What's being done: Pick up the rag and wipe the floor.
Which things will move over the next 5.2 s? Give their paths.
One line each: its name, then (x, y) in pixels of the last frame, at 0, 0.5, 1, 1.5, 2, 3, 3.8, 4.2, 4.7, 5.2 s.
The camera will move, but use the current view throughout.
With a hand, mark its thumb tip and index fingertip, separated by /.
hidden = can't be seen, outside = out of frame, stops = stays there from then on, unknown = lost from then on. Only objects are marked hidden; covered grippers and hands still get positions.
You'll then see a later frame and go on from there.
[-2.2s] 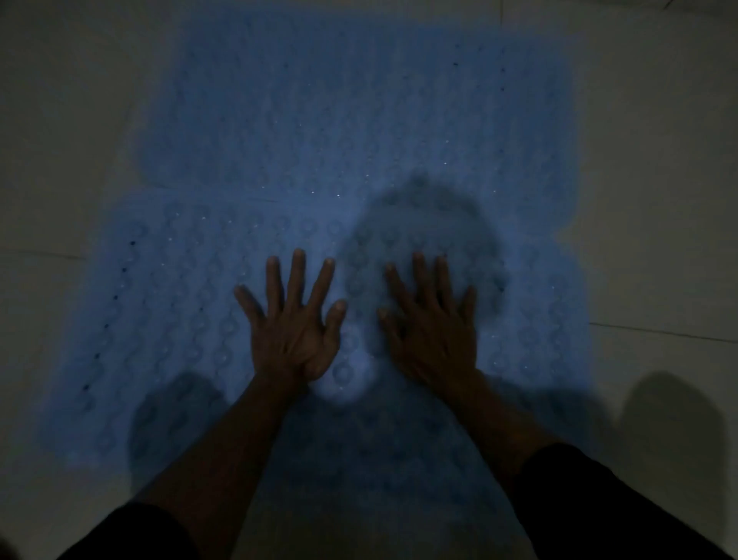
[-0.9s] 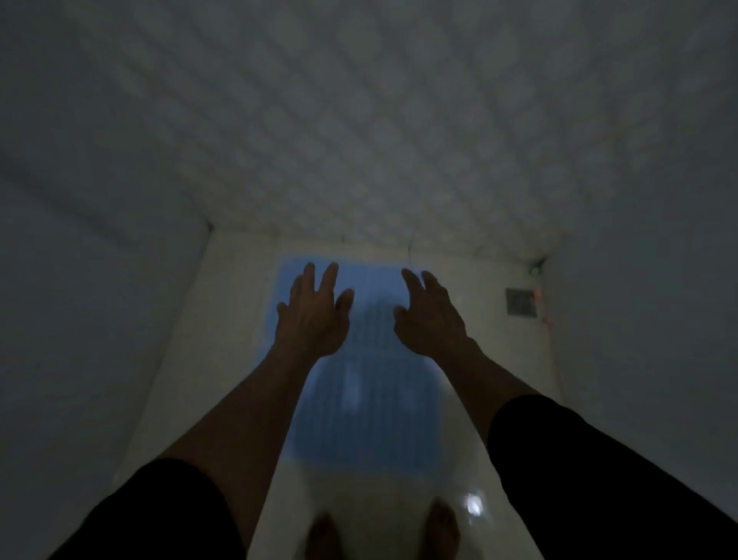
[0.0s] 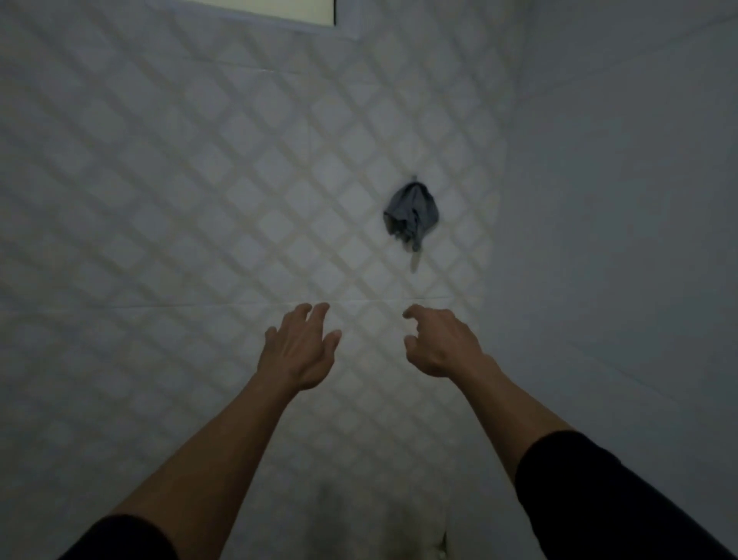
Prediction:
gray cloth rag: (412, 214) (412, 214) (412, 214) (415, 211) (416, 201) (432, 317) (413, 447) (388, 509) outside outside
left hand: (336, 328)/(322, 301) (438, 279)/(420, 262) (410, 227)/(394, 217) (407, 203)/(393, 197) (398, 191)/(394, 196) (413, 308)/(409, 306) (406, 433)/(397, 437) (381, 487)/(372, 486) outside outside
right hand: (407, 336)/(406, 311) (487, 275)/(483, 264) (453, 244)/(452, 231) (431, 215)/(443, 198) (439, 199)/(442, 200) (463, 305)/(453, 290) (425, 432)/(425, 434) (396, 490)/(397, 489) outside outside/(374, 557)

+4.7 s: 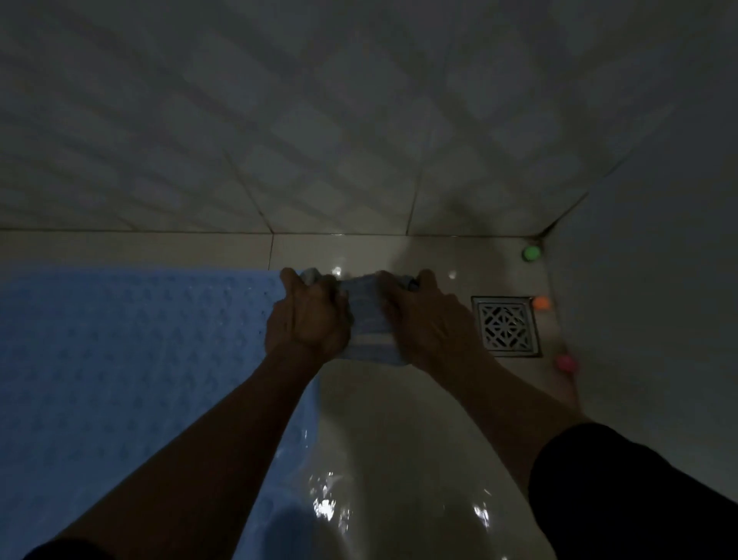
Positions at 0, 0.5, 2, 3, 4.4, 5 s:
gray cloth rag: (367, 316) (365, 268) (365, 294) (362, 396) outside outside
left hand: (345, 287)/(332, 286) (352, 250)/(343, 243) (354, 283)/(335, 261) (353, 381)/(334, 350) outside outside
right hand: (384, 307)/(381, 268) (379, 257)/(386, 233) (371, 291)/(388, 257) (369, 393)/(391, 353) outside outside

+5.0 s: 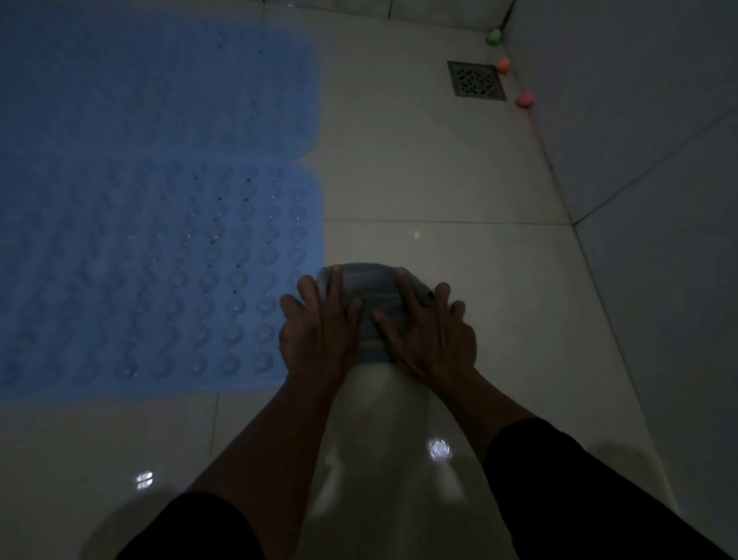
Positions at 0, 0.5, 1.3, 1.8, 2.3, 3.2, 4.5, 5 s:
gray cloth rag: (371, 307) (378, 375) (342, 462) (266, 477) (146, 467) outside outside outside
left hand: (354, 305)/(326, 283) (360, 370)/(324, 335) (325, 473)/(267, 462) (248, 492)/(184, 495) (133, 482)/(61, 506) outside outside outside
right hand: (379, 312)/(409, 265) (390, 382)/(413, 327) (367, 454)/(364, 401) (287, 458)/(278, 405) (172, 453)/(161, 401) outside outside outside

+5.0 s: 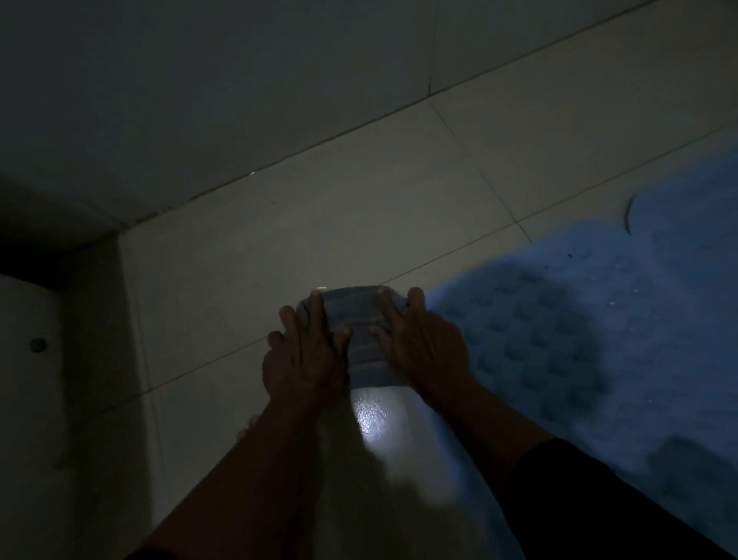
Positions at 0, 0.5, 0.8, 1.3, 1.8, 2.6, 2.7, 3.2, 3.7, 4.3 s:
gray cloth rag: (359, 334) (396, 284) (435, 257) (495, 231) (539, 221) (624, 176) (629, 175) (679, 147) (705, 127) outside
left hand: (348, 323)/(313, 288) (389, 268)/(368, 227) (432, 235)/(419, 195) (497, 210)/(490, 171) (544, 195)/(532, 158) (628, 156)/(608, 118) (634, 154)/(614, 115) (688, 126)/(675, 88) (717, 102)/(708, 69) outside
right hand: (376, 339)/(392, 305) (412, 290)/(435, 263) (451, 262)/(480, 227) (516, 248)/(545, 209) (557, 260)/(580, 222) (654, 179)/(669, 173) (651, 186)/(673, 174) (710, 152)/(711, 156) (727, 148)/outside outside

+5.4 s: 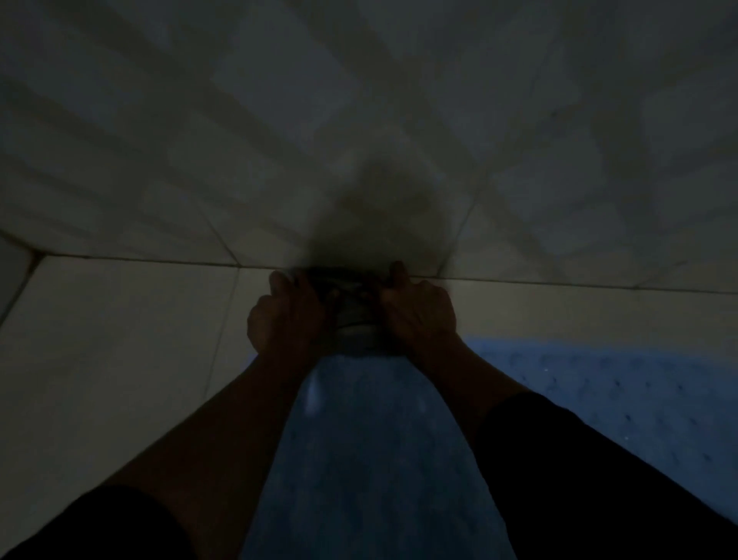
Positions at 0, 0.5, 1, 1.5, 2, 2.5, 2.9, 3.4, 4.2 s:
gray cloth rag: (353, 311) (481, 315) (592, 324) (685, 327) (720, 330) outside outside outside outside
left hand: (333, 289)/(298, 285) (471, 299)/(425, 293) (599, 310)/(551, 303) (684, 320)/(620, 283) (719, 337)/(662, 307) outside outside outside outside
right hand: (375, 294)/(369, 274) (503, 301)/(490, 281) (611, 337)/(607, 314) (711, 313)/(691, 284) outside outside outside outside outside

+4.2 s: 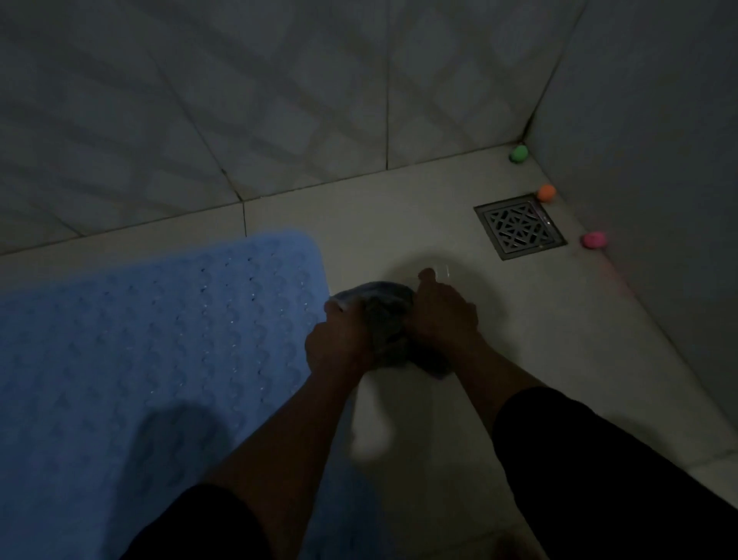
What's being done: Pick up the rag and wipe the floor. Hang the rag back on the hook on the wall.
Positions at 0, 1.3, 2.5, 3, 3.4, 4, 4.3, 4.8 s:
gray cloth rag: (386, 323) (362, 177) hidden hidden hidden hidden hidden hidden
left hand: (356, 332)/(352, 302) (337, 130)/(333, 161) unknown
right hand: (404, 306)/(422, 283) (381, 122)/(387, 140) unknown

